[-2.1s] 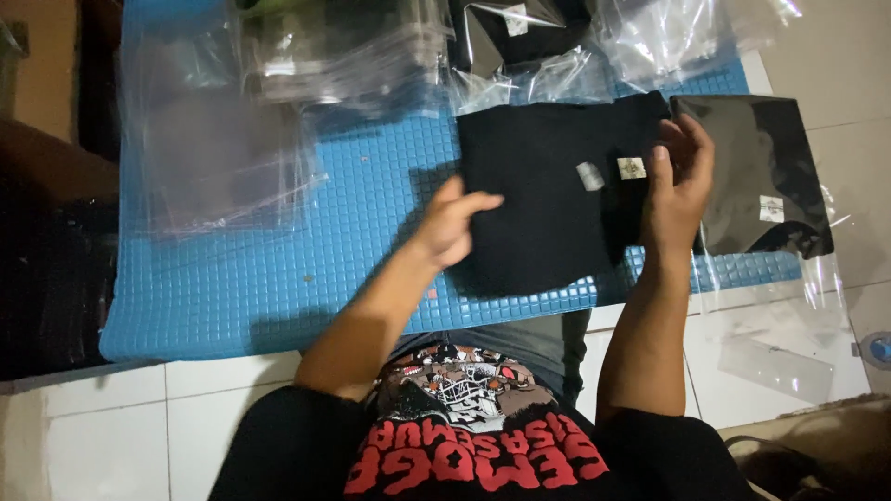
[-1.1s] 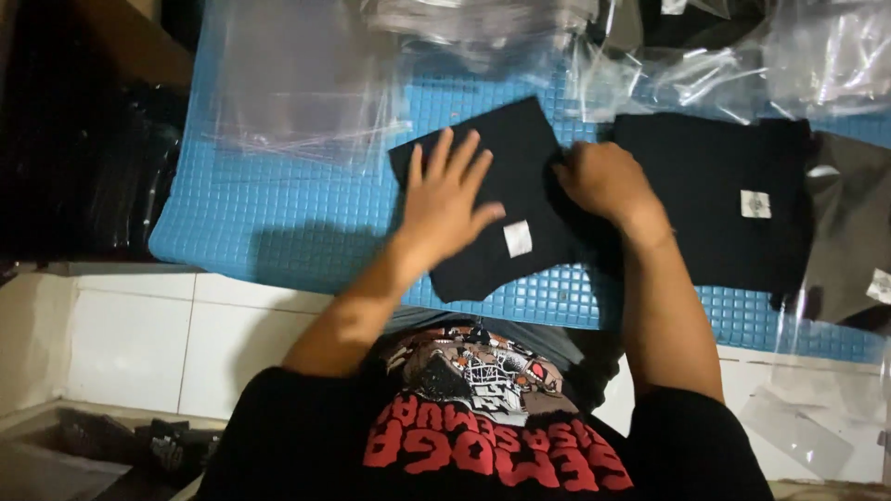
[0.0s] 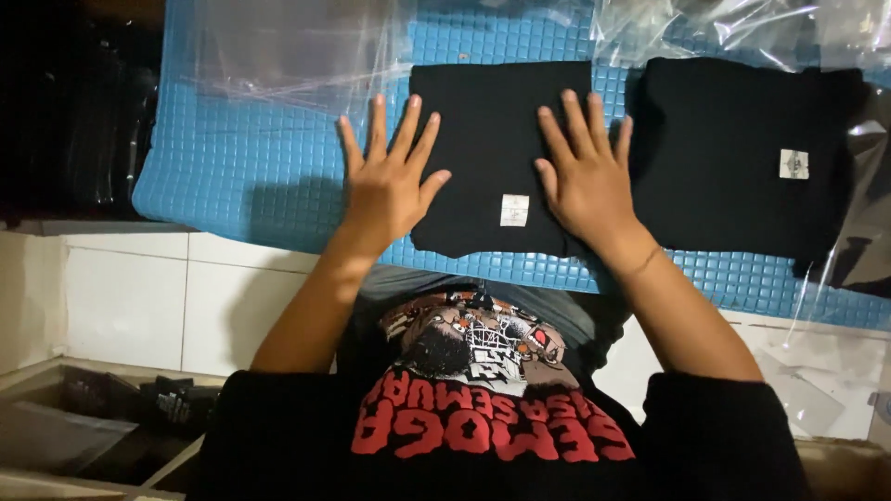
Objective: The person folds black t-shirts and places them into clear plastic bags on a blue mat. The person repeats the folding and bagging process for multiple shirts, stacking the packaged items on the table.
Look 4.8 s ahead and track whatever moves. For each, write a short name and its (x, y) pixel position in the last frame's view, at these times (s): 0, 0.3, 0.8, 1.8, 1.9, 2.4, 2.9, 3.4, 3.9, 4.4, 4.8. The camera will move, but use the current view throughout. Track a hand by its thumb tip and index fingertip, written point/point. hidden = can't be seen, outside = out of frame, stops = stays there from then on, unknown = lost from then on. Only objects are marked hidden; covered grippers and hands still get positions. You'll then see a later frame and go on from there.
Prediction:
folded black t-shirt with white label: (498, 157) (499, 157) (499, 163) (497, 169) (500, 172) (497, 178) (495, 176) (503, 179) stops
left hand: (447, 175)/(438, 118) (463, 239)/(463, 187) (426, 235)/(414, 233) (431, 214)/(410, 205) (425, 208)/(409, 204) (432, 232)/(411, 248) (427, 147)/(403, 160) (433, 134)/(414, 145) (434, 122)/(415, 119) (503, 144)/(503, 91) (490, 180)/(477, 124)
right hand: (538, 165)/(541, 115) (505, 243)/(536, 177) (578, 245)/(590, 217) (569, 236)/(593, 196) (586, 227)/(602, 193) (554, 248)/(579, 201) (576, 160)/(596, 146) (589, 124)/(593, 131) (597, 128)/(611, 95) (523, 135)/(550, 86) (559, 147)/(590, 120)

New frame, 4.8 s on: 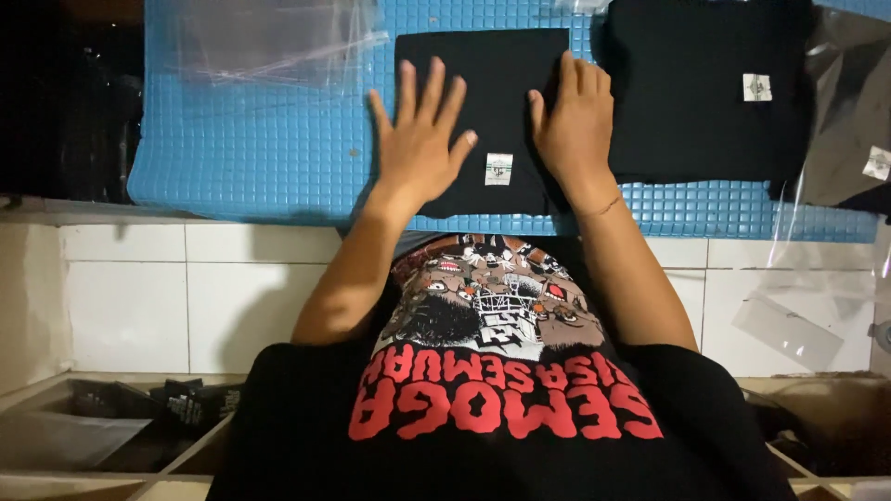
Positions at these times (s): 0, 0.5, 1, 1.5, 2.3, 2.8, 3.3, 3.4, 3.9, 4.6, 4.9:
folded black t-shirt with white label: (482, 122) (483, 127) (487, 44) (495, 114) (494, 123) (490, 124) (473, 61) (473, 81) (475, 108) (481, 114) (478, 97)
left hand: (471, 130)/(453, 77) (446, 92)/(449, 55) (401, 18)/(430, 2) (475, 172)/(454, 150) (472, 147)/(459, 93) (441, 91)/(403, 45) (440, 69)/(429, 24) (424, 104)/(448, 99) (418, 131)/(386, 111) (463, 132)/(430, 111) (435, 112)/(452, 118)
right hand: (533, 92)/(559, 60) (522, 73)/(519, 29) (562, 22)/outside (505, 182)/(521, 161) (528, 125)/(535, 77) (495, 77)/(507, 25) (552, 52)/(543, 18) (551, 103)/(545, 87) (510, 150)/(517, 109) (512, 114)/(524, 45) (484, 145)/(508, 128)

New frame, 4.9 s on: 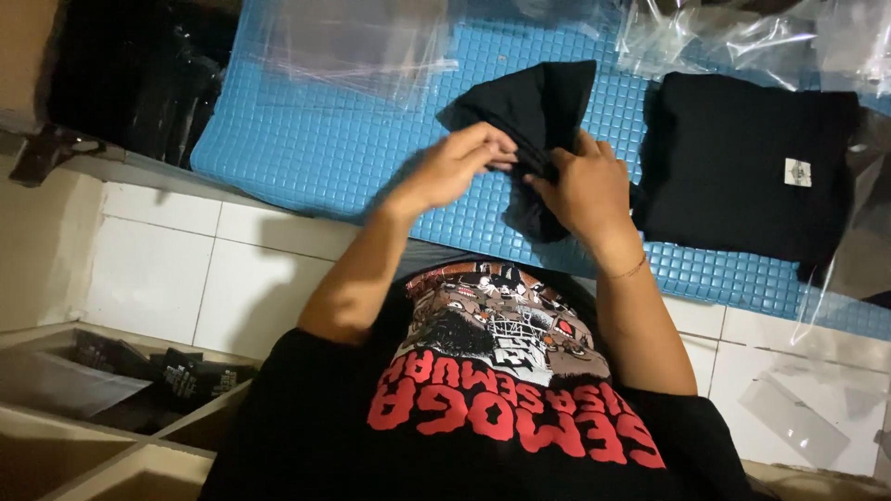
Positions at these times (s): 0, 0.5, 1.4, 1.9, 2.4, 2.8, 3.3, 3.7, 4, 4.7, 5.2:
folded black t-shirt with white label: (536, 132) (538, 132) (580, 114) (585, 113) (583, 115) (580, 113) (580, 115) (583, 113) (545, 147) (505, 152) (516, 132)
clear plastic bag: hidden (360, 20) (411, 84) (314, 63) (137, 62) (414, 113) (449, 128) (447, 80) (456, 85) (463, 87) (520, 105)
left hand: (494, 138)/(508, 147) (442, 12)/(454, 7) (428, 168)/(432, 159) (220, 154)/(162, 158) (123, 200)/(98, 154) (493, 200)/(478, 152) (478, 230)/(473, 186) (427, 143)/(424, 146) (432, 136)/(412, 117) (488, 147)/(496, 110) (537, 283)/(544, 218)
right hand: (532, 177)/(556, 166) (551, 179)/(557, 160) (585, 159)/(589, 141) (591, 146)/(589, 139) (593, 147)/(589, 139) (586, 159)/(591, 140) (586, 161)/(591, 141) (588, 155)/(589, 141) (576, 196)/(569, 188) (527, 187)/(528, 176) (546, 163)/(536, 142)

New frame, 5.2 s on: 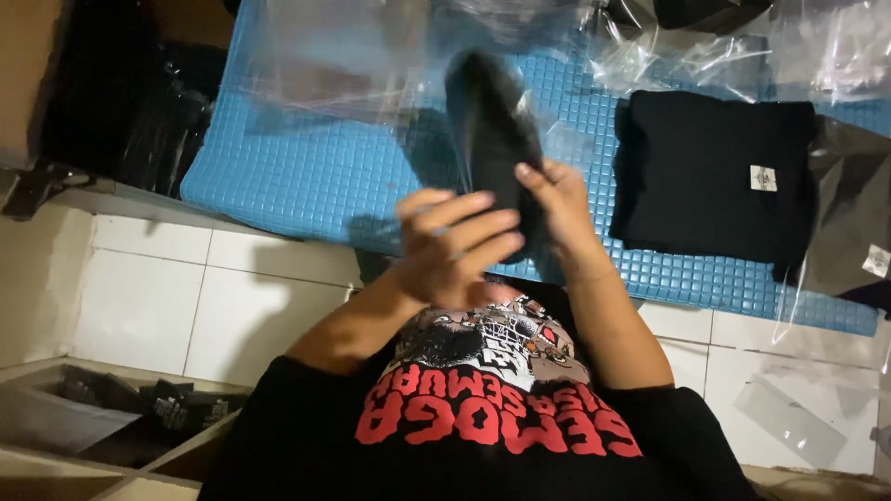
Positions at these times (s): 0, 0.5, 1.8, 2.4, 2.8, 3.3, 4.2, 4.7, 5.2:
folded black t-shirt with white label: (494, 150) (513, 144) (493, 162) (507, 172) (519, 167) (514, 172) (512, 183) (502, 153) (506, 137)
clear plastic bag: (494, 125) (503, 116) (545, 191) (529, 197) (543, 191) (547, 194) (533, 204) (522, 176) (512, 163)
left hand: (518, 292)/(521, 229) (542, 271)/(551, 160) (358, 131)/(425, 130) (441, 169)/(446, 139) (441, 166)/(447, 135) (417, 160)/(431, 143) (433, 175)/(429, 145) (463, 170)/(459, 129) (471, 179)/(462, 130)
right hand: (524, 178)/(514, 158) (562, 189)/(558, 176) (516, 222)/(520, 180) (515, 206)/(508, 192) (503, 201)/(504, 177) (491, 207)/(533, 168) (488, 242)/(508, 165) (490, 191)/(527, 131) (498, 238)/(529, 172)

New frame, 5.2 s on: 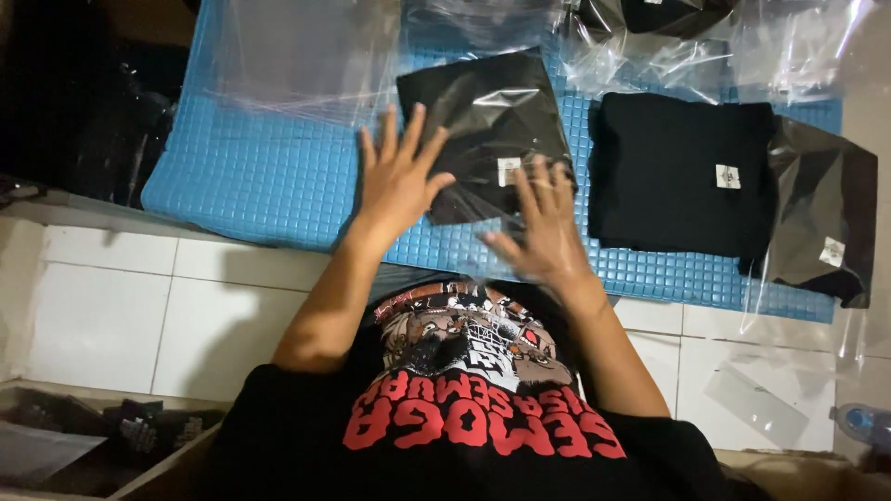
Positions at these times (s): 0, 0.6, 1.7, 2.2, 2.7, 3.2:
folded black t-shirt with white label: (484, 136) (472, 135) outside outside outside outside
clear plastic bag: (490, 163) (472, 167) (639, 3) (638, 16) (637, 29) (637, 29)
left hand: (450, 179)/(441, 129) (430, 192)/(403, 167) (638, 55)/outside (604, 117)/(607, 60) (600, 138)/(586, 115) (616, 183)/(604, 144)
right hand: (479, 238)/(508, 171) (537, 187)/(558, 176) outside unknown

